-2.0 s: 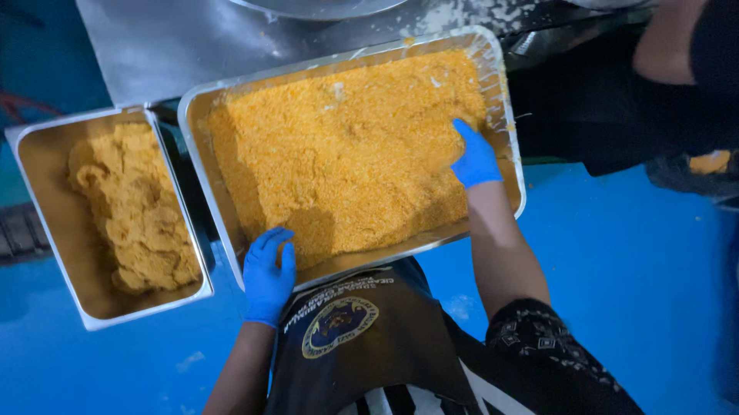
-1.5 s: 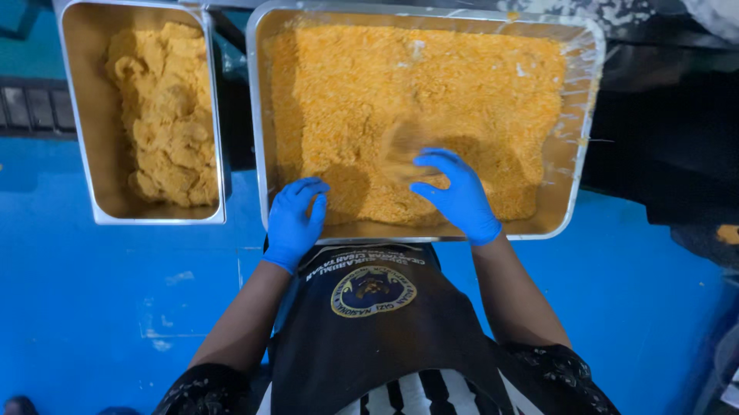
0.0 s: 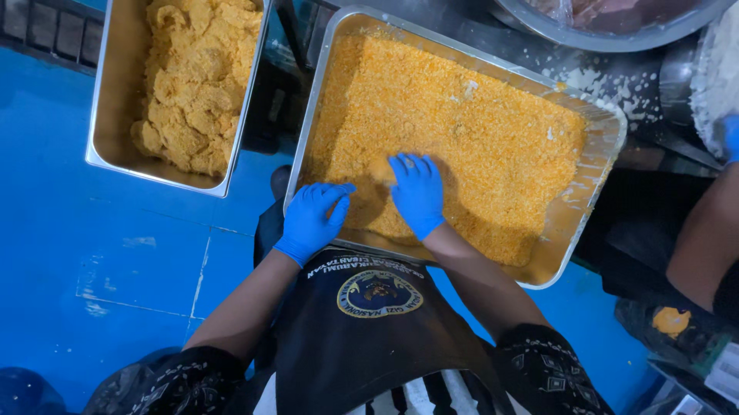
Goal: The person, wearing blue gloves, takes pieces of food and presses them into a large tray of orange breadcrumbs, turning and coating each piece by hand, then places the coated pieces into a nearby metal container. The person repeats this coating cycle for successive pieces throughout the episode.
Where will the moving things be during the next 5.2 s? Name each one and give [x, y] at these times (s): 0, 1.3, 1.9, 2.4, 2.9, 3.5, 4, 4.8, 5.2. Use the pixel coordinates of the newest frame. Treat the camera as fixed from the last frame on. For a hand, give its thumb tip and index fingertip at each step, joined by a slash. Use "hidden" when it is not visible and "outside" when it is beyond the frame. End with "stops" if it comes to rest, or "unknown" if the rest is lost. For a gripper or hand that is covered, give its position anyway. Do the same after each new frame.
breaded chicken piece: [393, 165] hidden [425, 155] [438, 168] [386, 98] hidden hidden hidden hidden
left hand: [346, 203]/[352, 188] [342, 192]/[346, 179] [345, 190]/[350, 179] [346, 189]/[351, 179] [359, 187]/[362, 186] [354, 194]/[357, 190] [340, 195]/[346, 183] [340, 186]/[344, 176] [335, 187]/[342, 177]
right hand: [393, 186]/[391, 156] [357, 188]/[381, 140] [410, 159]/[428, 150] [449, 173]/[465, 159] [410, 93]/[411, 83] [344, 155]/[348, 131] [409, 218]/[417, 192] [362, 212]/[362, 188] [450, 187]/[457, 177]

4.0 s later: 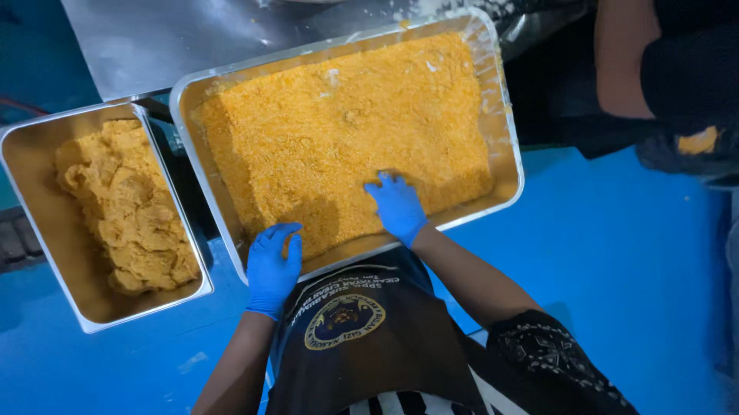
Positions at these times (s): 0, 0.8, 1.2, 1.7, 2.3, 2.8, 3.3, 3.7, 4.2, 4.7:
breaded chicken piece: hidden hidden hidden hidden [379, 130] [390, 135] [319, 164] stops
left hand: [298, 239]/[297, 226] [294, 232]/[293, 222] [291, 235]/[292, 224] [290, 235]/[291, 225] [291, 229]/[293, 221] [291, 228]/[291, 219] stops
right hand: [379, 214]/[370, 189] [336, 235]/[325, 215] [388, 172]/[389, 159] [418, 117]/[416, 109] [363, 126]/[381, 105] [406, 114]/[423, 91] [373, 191]/[369, 148] [386, 173]/[387, 153] [360, 171]/[354, 159] [290, 199]/[286, 144]

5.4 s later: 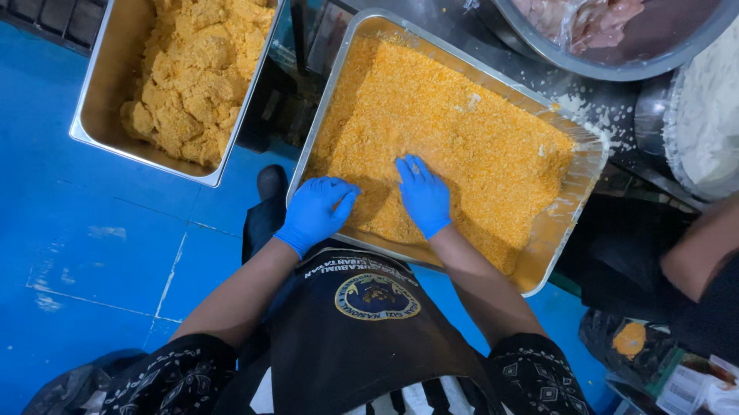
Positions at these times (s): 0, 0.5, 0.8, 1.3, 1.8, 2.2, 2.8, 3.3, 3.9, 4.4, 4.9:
breaded chicken piece: [402, 159] [401, 165] [411, 168] [411, 168] [411, 168] [411, 168] hidden hidden [414, 164] [407, 172] [244, 35]
left hand: [352, 199]/[356, 193] [354, 208]/[352, 205] [355, 209]/[352, 207] [355, 208]/[353, 205] [355, 207]/[354, 203] [353, 210]/[353, 207] [353, 212]/[352, 210] [353, 209]/[353, 206] [357, 210]/[355, 208] [364, 214]/[361, 213] [369, 207]/[365, 207]
right hand: [403, 182]/[401, 158] [418, 178]/[420, 157] [421, 226]/[445, 204] [378, 190]/[401, 158] [336, 177]/[354, 128] [371, 239]/[363, 215] [426, 205]/[420, 206] [363, 206]/[390, 160] [390, 182]/[410, 166] [440, 183]/[441, 167] [332, 26]/[328, 28]

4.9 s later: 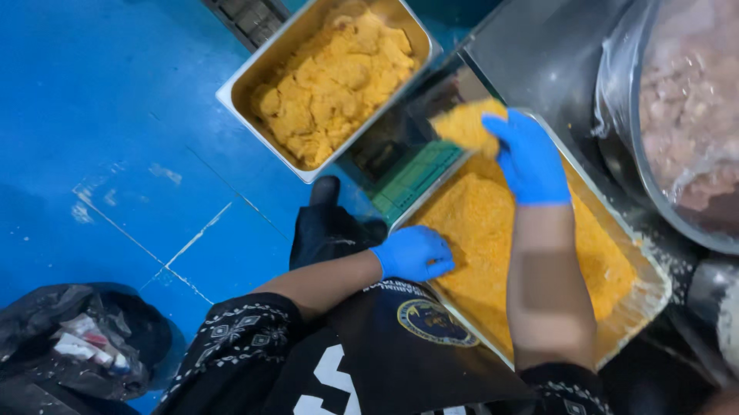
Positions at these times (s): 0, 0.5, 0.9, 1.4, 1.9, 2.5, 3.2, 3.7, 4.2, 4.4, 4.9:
breaded chicken piece: hidden hidden hidden [517, 232] [477, 246] [483, 238] [490, 229] [479, 238] [479, 238] [479, 238] [507, 240]
left hand: [450, 268]/[443, 266] [443, 268]/[441, 264] [420, 260]/[419, 259] [419, 251]/[418, 252] [423, 254]/[421, 254] [425, 258]/[424, 255] [425, 258]/[423, 256] [429, 259]/[427, 257] stops
right hand: [495, 122]/[486, 120] [447, 223]/[458, 207] [454, 283]/[463, 271] [483, 243]/[513, 225] [477, 279]/[504, 264] [451, 252]/[484, 236] [458, 242]/[474, 236] [488, 263]/[509, 243] [456, 267]/[492, 256] [462, 283]/[477, 264] [468, 232]/[475, 227]

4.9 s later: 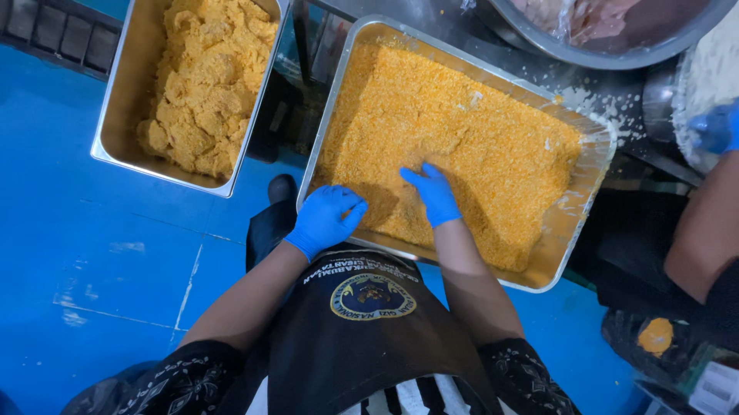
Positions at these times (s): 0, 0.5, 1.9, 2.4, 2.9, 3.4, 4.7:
breaded chicken piece: [427, 156] [436, 174] hidden hidden hidden hidden hidden
breaded chicken piece: hidden hidden hidden [496, 174] [458, 151] [447, 138] [433, 174]
right hand: [400, 166]/[411, 158] [451, 184]/[460, 170] [527, 184]/[529, 190] [490, 166]/[493, 158] [456, 141]/[462, 148] [436, 152]/[438, 121] [449, 186]/[464, 166]

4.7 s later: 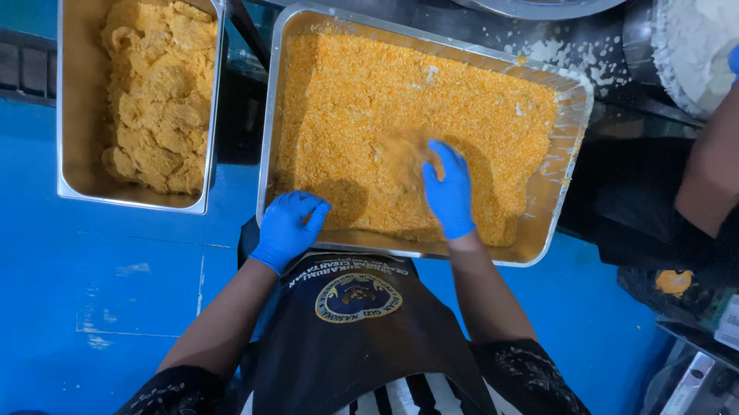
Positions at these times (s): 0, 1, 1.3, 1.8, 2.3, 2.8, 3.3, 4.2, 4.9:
breaded chicken piece: [402, 158] [402, 153] [410, 155] [403, 152] [411, 154] [419, 156] [428, 154] hidden [414, 155]
right hand: [419, 168]/[432, 145] [391, 149]/[409, 147] [414, 151]/[417, 139] [413, 210]/[431, 180] [366, 178]/[395, 134] [399, 160]/[430, 138] [419, 169]/[429, 148] [353, 201]/[372, 148] [395, 155]/[418, 139]

